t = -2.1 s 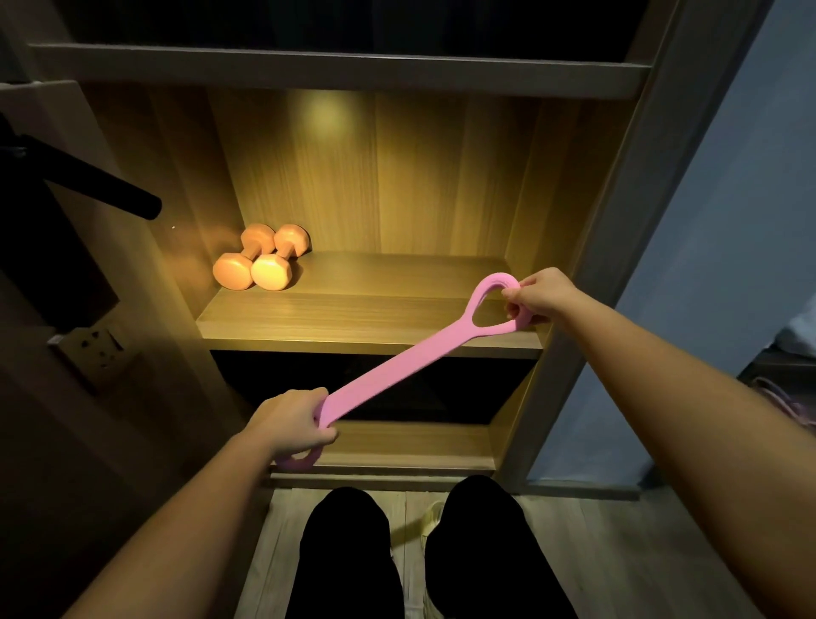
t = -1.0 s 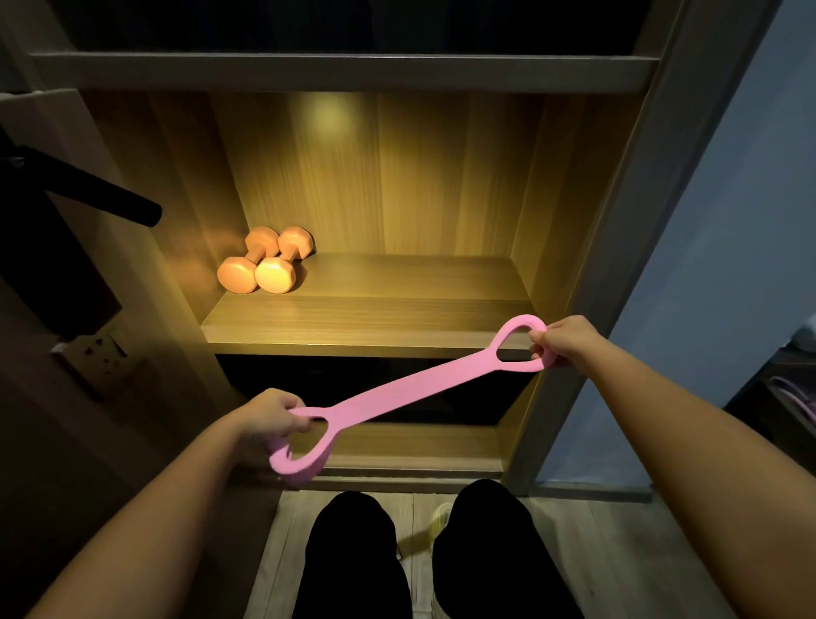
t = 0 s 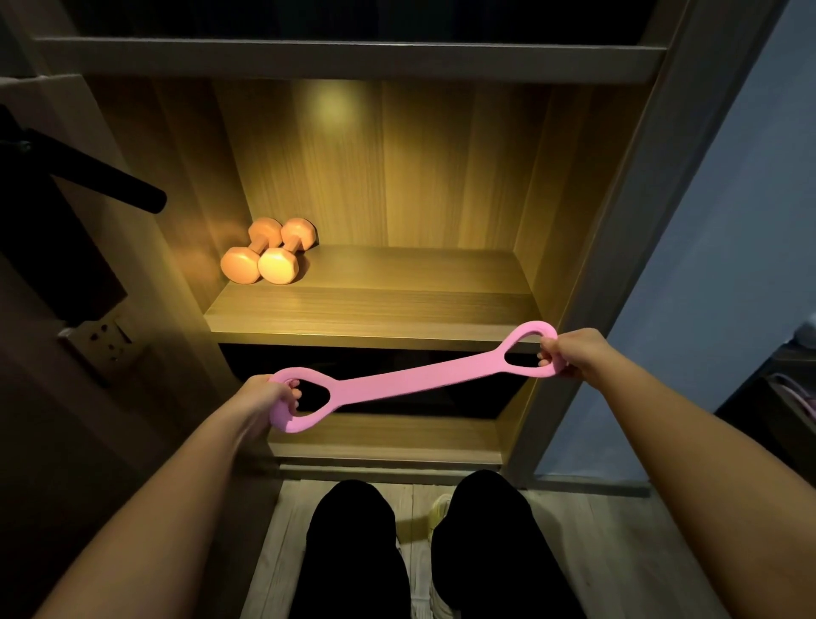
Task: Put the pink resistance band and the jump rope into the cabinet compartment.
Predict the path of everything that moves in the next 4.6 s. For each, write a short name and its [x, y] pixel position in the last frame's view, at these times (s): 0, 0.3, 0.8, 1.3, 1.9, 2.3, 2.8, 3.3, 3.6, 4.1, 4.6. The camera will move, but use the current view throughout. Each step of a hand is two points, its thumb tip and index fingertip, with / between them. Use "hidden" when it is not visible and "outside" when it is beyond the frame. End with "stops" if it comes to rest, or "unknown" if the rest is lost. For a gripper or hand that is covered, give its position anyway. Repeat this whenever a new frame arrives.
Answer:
pink stretch band with heart-shaped handles: [418, 379] [419, 382] [410, 398] [407, 431] [411, 405] [403, 400] [398, 413] [363, 319] [352, 263] [335, 242] [332, 256]
left hand: [290, 407]/[297, 392] [294, 398]/[295, 394] [306, 395]/[300, 399] [385, 384]/[385, 384] [416, 392]/[415, 391] [408, 393]/[404, 396] [395, 374]/[396, 360] [357, 268]/[365, 284] [354, 299]/[331, 288] [342, 284]/[328, 277] [317, 279]/[304, 270]
right hand: [542, 349]/[544, 356] [543, 353]/[546, 362] [518, 355]/[520, 362] [437, 383]/[441, 381] [408, 396]/[421, 380] [395, 428]/[407, 388] [428, 382]/[408, 358] [383, 290]/[380, 294] [365, 232]/[364, 236] [349, 217]/[347, 221] [347, 239]/[346, 243]

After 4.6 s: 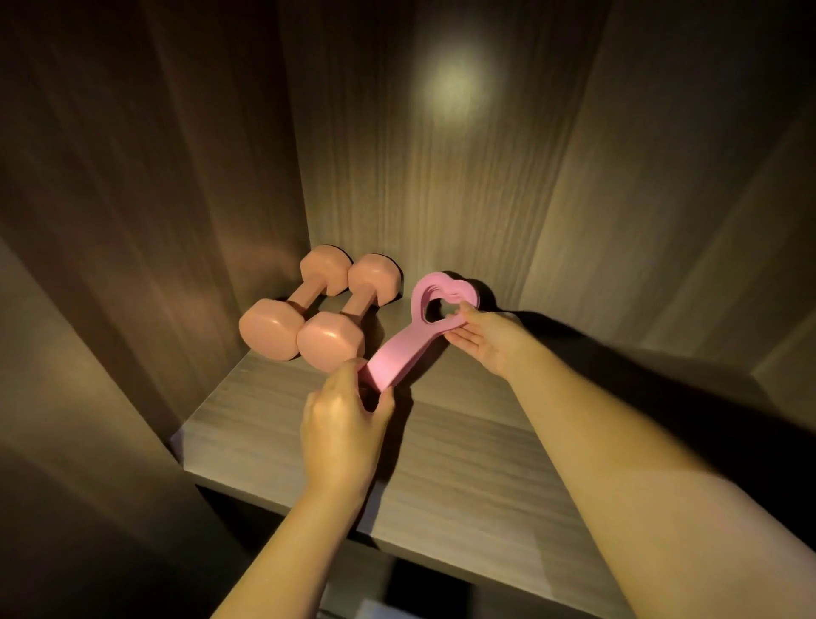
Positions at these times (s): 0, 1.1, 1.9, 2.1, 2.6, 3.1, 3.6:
pink stretch band with heart-shaped handles: [421, 332] [402, 330] stops
left hand: [391, 387]/[372, 365] [365, 374]/[353, 364] [391, 406]/[370, 352] [426, 482]/[402, 406] [529, 584]/[490, 488] unknown
right hand: [454, 309]/[449, 313] [442, 305]/[442, 313] [478, 372]/[490, 332] [557, 470]/[560, 396] [612, 595]/[591, 473] unknown

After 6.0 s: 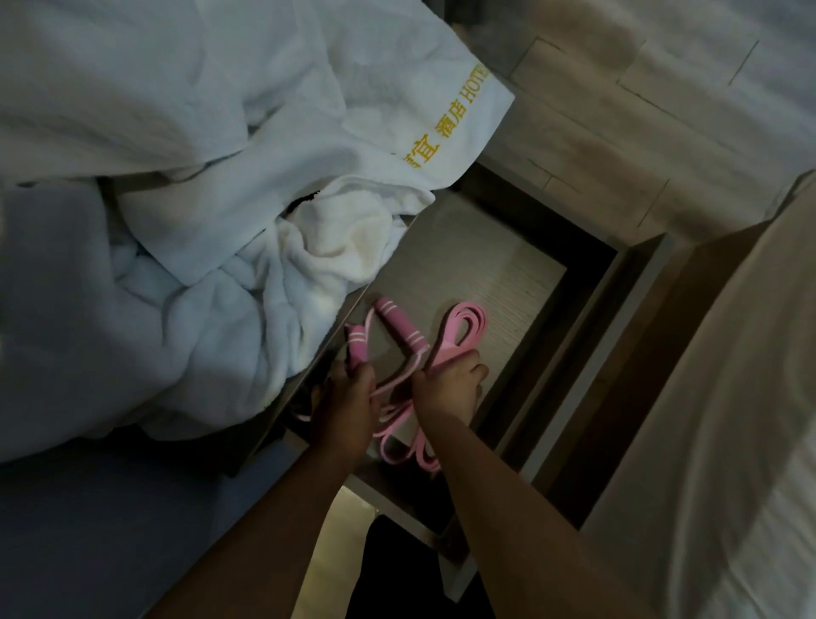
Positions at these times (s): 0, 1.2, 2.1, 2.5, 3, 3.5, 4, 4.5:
pink rope with striped foam handles: [376, 357] [431, 516] [272, 540] [229, 573] [210, 559] outside hidden hidden
folded pink loop resistance band: [440, 376] [616, 592] [429, 422] [385, 402] [381, 405] [449, 513] hidden hidden
wooden nightstand drawer: [478, 351] [463, 368] [405, 293] [385, 282] [380, 279] [374, 314] stops
left hand: [372, 397]/[368, 392] [419, 518]/[417, 481] [291, 557]/[300, 506] [263, 593]/[277, 543] [262, 584]/[261, 573] outside/[265, 592] outside outside
right hand: [420, 362]/[463, 356] [566, 455]/[546, 476] [398, 343]/[382, 373] [360, 322]/[350, 353] [364, 323]/[346, 355] [402, 421]/[415, 404] outside unknown

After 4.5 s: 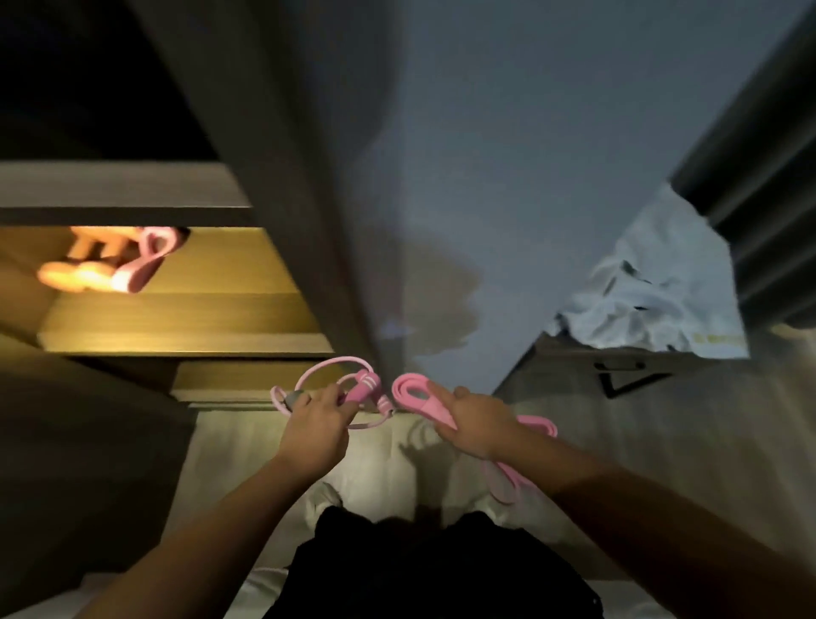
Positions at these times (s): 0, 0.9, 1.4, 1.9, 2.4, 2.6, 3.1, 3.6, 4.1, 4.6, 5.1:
pink rope with striped foam handles: [340, 391] [92, 375] [107, 383] [95, 410] [99, 389] [98, 388] [88, 387] [85, 386] [85, 385] [79, 389] [103, 417]
folded pink loop resistance band: [465, 425] [218, 346] [192, 338] [160, 328] [139, 326] [137, 326] [128, 318] [84, 320] [87, 318] [75, 325] [79, 334]
left hand: [327, 448]/[354, 404] [110, 406]/[118, 352] [121, 407]/[117, 384] [112, 431]/[110, 411] [114, 410]/[111, 395] [113, 410]/[110, 394] [104, 407]/[102, 398] [99, 409]/[96, 399] [101, 406]/[96, 401] [95, 411]/[90, 404] [113, 445]/[106, 439]
right hand: [433, 419]/[424, 375] [184, 344]/[193, 317] [169, 328]/[193, 325] [175, 325]/[181, 319] [156, 326]/[158, 337] [155, 322]/[164, 309] [153, 328]/[154, 313] [107, 324]/[113, 312] [105, 325]/[112, 312] [89, 322]/[101, 300] [140, 394]/[135, 405]

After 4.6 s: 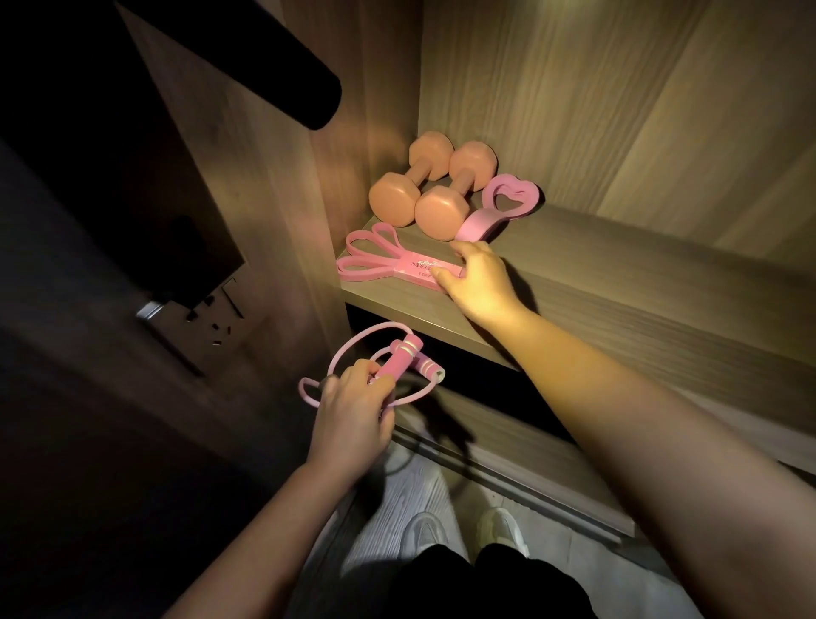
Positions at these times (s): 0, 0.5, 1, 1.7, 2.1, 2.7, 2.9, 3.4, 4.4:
pink rope with striped foam handles: [380, 365] [467, 450] [521, 580] [572, 573] [549, 552] outside outside [664, 587] [638, 509]
left hand: [384, 411]/[388, 398] [476, 524]/[476, 507] [391, 510]/[369, 491] [287, 498]/[285, 512] [355, 497]/[346, 527] [560, 581]/[540, 559] [568, 593]/[558, 577] [485, 588]/[481, 545] [542, 503]/[547, 465]
right hand: [434, 269]/[451, 245] [523, 430]/[517, 449] [653, 506]/[661, 524] outside [763, 551]/[780, 567] [629, 601]/[629, 588] outside/[599, 587] [687, 601]/[648, 530] [695, 527]/[686, 522]

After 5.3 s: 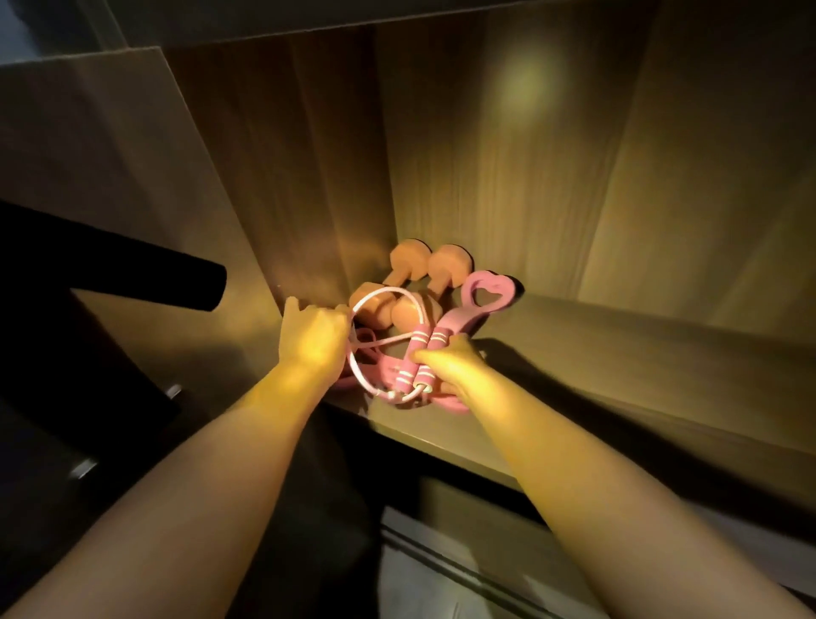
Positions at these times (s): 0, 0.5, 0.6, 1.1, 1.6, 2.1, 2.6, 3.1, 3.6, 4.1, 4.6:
pink stretch band with heart-shaped handles: [473, 306] [473, 306] [473, 306] [473, 306] [473, 306] [473, 306] [473, 306] [473, 306] [476, 302] [475, 302] [479, 369]
pink rope with striped foam handles: [398, 347] [393, 351] [391, 350] [386, 349] [377, 345] [379, 349] [369, 342] stops
left hand: [351, 327]/[342, 323] [342, 326]/[342, 305] [338, 325]/[342, 309] [351, 321]/[334, 311] [331, 311]/[328, 312] [340, 318]/[336, 287] [383, 344]/[373, 349] [404, 329]/[388, 324] [461, 345]/[474, 311] [460, 355]/[473, 324] [501, 555]/[485, 475]
right hand: [405, 353]/[429, 351] [416, 359]/[438, 339] [415, 364]/[434, 341] [409, 372]/[416, 354] [398, 363]/[402, 353] [409, 366]/[403, 345] [414, 388]/[400, 346] [467, 338]/[473, 316] [489, 303]/[495, 297] [493, 319]/[506, 291] [586, 571]/[588, 466]

